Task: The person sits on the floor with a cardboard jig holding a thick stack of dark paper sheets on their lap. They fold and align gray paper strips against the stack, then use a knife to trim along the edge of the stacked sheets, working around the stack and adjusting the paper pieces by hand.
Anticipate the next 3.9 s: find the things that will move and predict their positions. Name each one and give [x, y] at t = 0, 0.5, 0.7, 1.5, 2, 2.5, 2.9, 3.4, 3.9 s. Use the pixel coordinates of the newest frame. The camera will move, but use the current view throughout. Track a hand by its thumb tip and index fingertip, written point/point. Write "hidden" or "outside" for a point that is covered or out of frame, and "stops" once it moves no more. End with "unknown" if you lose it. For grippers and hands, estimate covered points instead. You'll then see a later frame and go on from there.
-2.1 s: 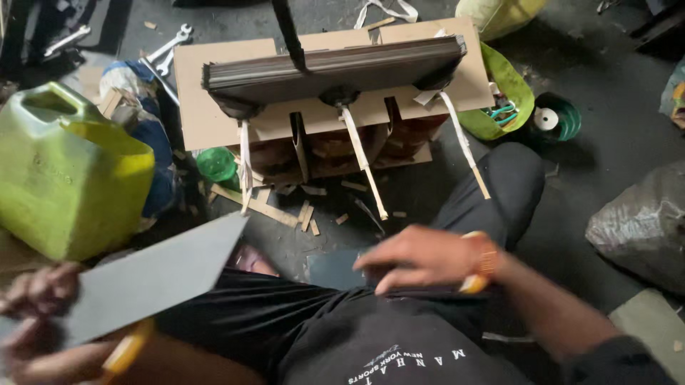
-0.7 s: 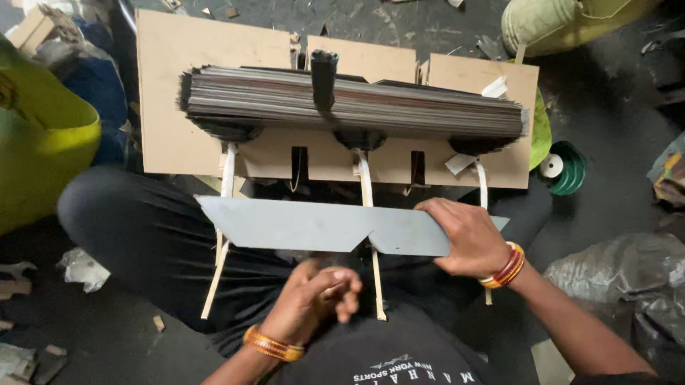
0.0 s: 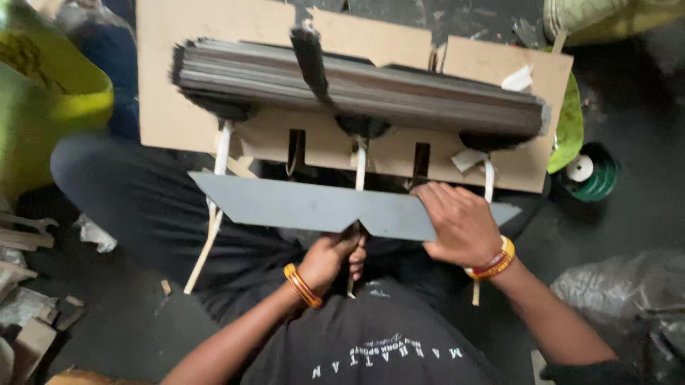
bundle of gray notched strips: [353, 209] [349, 208] [348, 208] [346, 224] [358, 211] [389, 218] [345, 210] [338, 208] [338, 208]
left hand: [359, 235]/[362, 244] [308, 241]/[316, 179] [286, 212]/[303, 169] [287, 215]/[301, 189] [300, 215]/[314, 185] [314, 214]/[326, 188] [285, 205]/[299, 180] [292, 236]/[302, 170] [287, 233]/[298, 181]
right hand: [429, 235]/[418, 192] [432, 238]/[416, 192] [432, 241]/[413, 193] [432, 241]/[415, 195] [432, 236]/[417, 189] [462, 245]/[450, 200] [414, 227]/[402, 190] [409, 247]/[412, 186] [411, 245]/[409, 191]

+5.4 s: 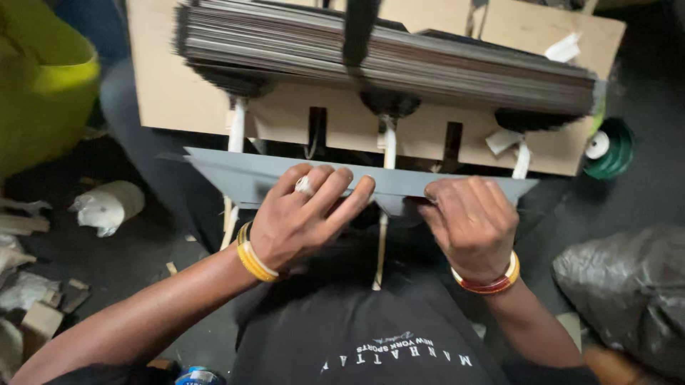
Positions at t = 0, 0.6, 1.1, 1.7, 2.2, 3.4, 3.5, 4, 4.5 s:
knife with taped handle: [359, 32] [359, 32] [359, 32] [359, 32] [359, 32] [368, 48] [407, 55] [499, 171] [472, 160]
gray notched strip: [380, 190] [373, 111] [373, 97] [372, 100] [380, 102] [388, 97] [373, 95] [388, 109] [385, 111]
left hand: [346, 201]/[369, 173] [169, 74]/[168, 67] [162, 44]/[162, 46] [164, 42]/[147, 52] [180, 88]/[173, 79] [311, 86]/[307, 81] [318, 86]/[309, 79] [296, 96]/[289, 94] [302, 99]/[297, 95]
right hand: [415, 203]/[433, 189] [420, 124]/[423, 115] [417, 106]/[422, 107] [407, 106]/[412, 102] [445, 115]/[447, 110] [332, 64]/[344, 38] [374, 73]/[387, 62] [493, 186]/[518, 186] [491, 195]/[471, 188]

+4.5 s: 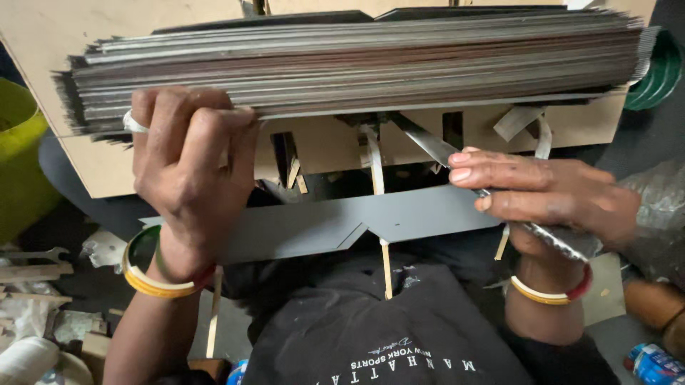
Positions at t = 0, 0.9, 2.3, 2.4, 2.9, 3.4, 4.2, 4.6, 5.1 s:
knife with taped handle: [482, 187] [461, 42] stops
gray notched strip: [359, 111] [355, 85] hidden hidden hidden hidden hidden hidden hidden
gray notched strip: hidden hidden hidden hidden [368, 211] [397, 186] [376, 190] [401, 168] [416, 131]
left hand: [251, 120]/[239, 123] [227, 106]/[225, 114] [330, 215]/[309, 163] [353, 248]/[331, 178] [334, 241]/[338, 217] [354, 190]/[368, 176] [317, 200]/[347, 180] [354, 168]/[379, 149] [407, 114]/[421, 104]
right hand: [514, 216]/[486, 200] [561, 23]/outside [402, 216]/[424, 164] [387, 236]/[407, 172] [393, 227]/[422, 206] [644, 159]/[634, 139] [649, 147]/outside [630, 141]/[639, 132] outside

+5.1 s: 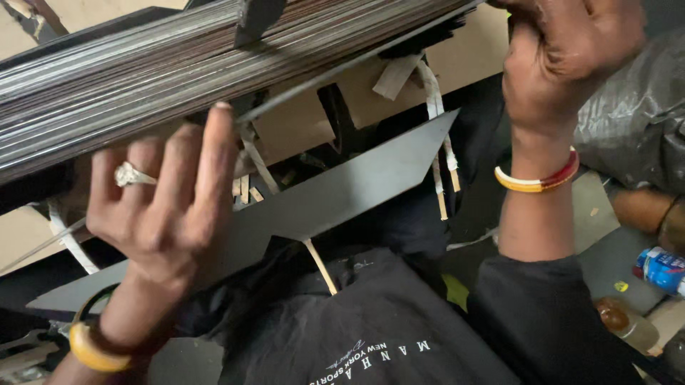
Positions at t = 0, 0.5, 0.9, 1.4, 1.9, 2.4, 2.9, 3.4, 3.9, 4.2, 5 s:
gray notched strip: [246, 117] [248, 100] [250, 104] [231, 112] [249, 95] [228, 102] [216, 99] [217, 93] [215, 92] [193, 99] [194, 100]
left hand: [218, 104]/[226, 90] [196, 117]/[216, 89] [207, 121]/[225, 95] [196, 108]/[206, 83] [200, 121]/[215, 87] [171, 124]/[171, 102] [153, 125]/[148, 125] [157, 123]/[154, 114] [150, 118]/[149, 102] [41, 152]/[39, 130] [23, 181]/[18, 151]
right hand: [541, 12]/[509, 2] [554, 2]/[552, 4] [566, 19]/[552, 4] [532, 29]/[506, 2] [556, 8]/outside [504, 5]/outside [488, 1]/outside [489, 12]/[471, 8] [477, 14]/[462, 8] [434, 28]/[419, 21] [417, 42]/[403, 43]

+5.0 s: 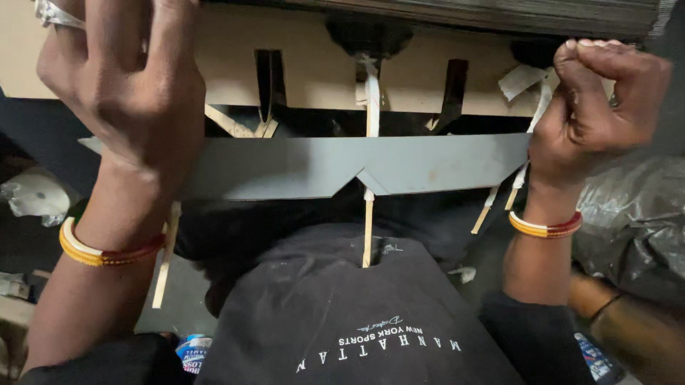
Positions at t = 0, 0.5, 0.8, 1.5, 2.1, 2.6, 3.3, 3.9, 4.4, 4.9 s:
bundle of gray notched strips: [353, 163] [353, 163] [353, 153] [362, 156] [338, 167] stops
gray notched strip: hidden hidden hidden [372, 164] [347, 45] [339, 32] [343, 18] [359, 20] [352, 19] [347, 21]
left hand: [144, 5]/outside [264, 96]/[260, 37] [337, 191]/[319, 133] [297, 165]/[323, 142] outside outside [23, 30]/[19, 6] [238, 8]/[242, 3] [88, 29]/[88, 32] [112, 32]/[112, 26]
right hand: [565, 62]/[555, 57] [472, 117]/[484, 90] [381, 182]/[401, 128] [418, 159]/[424, 155] [428, 77]/[424, 67] [403, 52]/[415, 32] [453, 48]/[454, 36] [442, 40]/[441, 30] [489, 58]/[480, 54] [502, 57]/[491, 63]

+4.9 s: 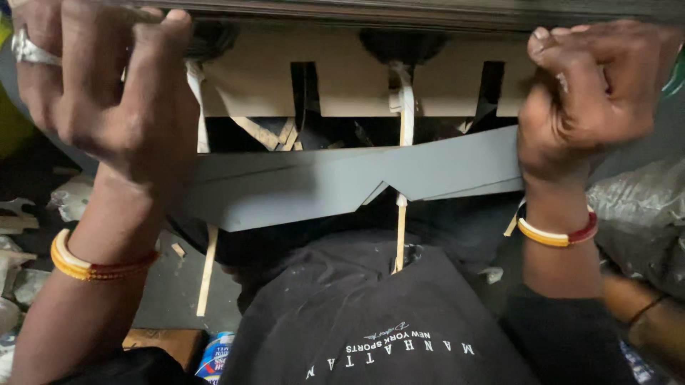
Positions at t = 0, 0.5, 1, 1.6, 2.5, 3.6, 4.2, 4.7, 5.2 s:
bundle of gray notched strips: [375, 175] [375, 175] [375, 175] [383, 157] [389, 172] stops
gray notched strip: hidden hidden hidden hidden [435, 86] [413, 34] [399, 30] [401, 22] [400, 23]
left hand: [159, 49]/[160, 43] [169, 54]/[182, 41] [220, 91]/[230, 42] [357, 204]/[356, 123] [380, 84]/[382, 73] [360, 25]/[378, 11] [336, 25]/[354, 14] [205, 31]/[239, 12] [211, 34]/[229, 21]
right hand: [547, 53]/[535, 59] [558, 60]/[546, 66] [505, 92]/[525, 59] [407, 183]/[442, 132] outside [678, 70]/[681, 47] [671, 70]/[681, 37] [638, 56]/[624, 56] [621, 61]/[610, 49]

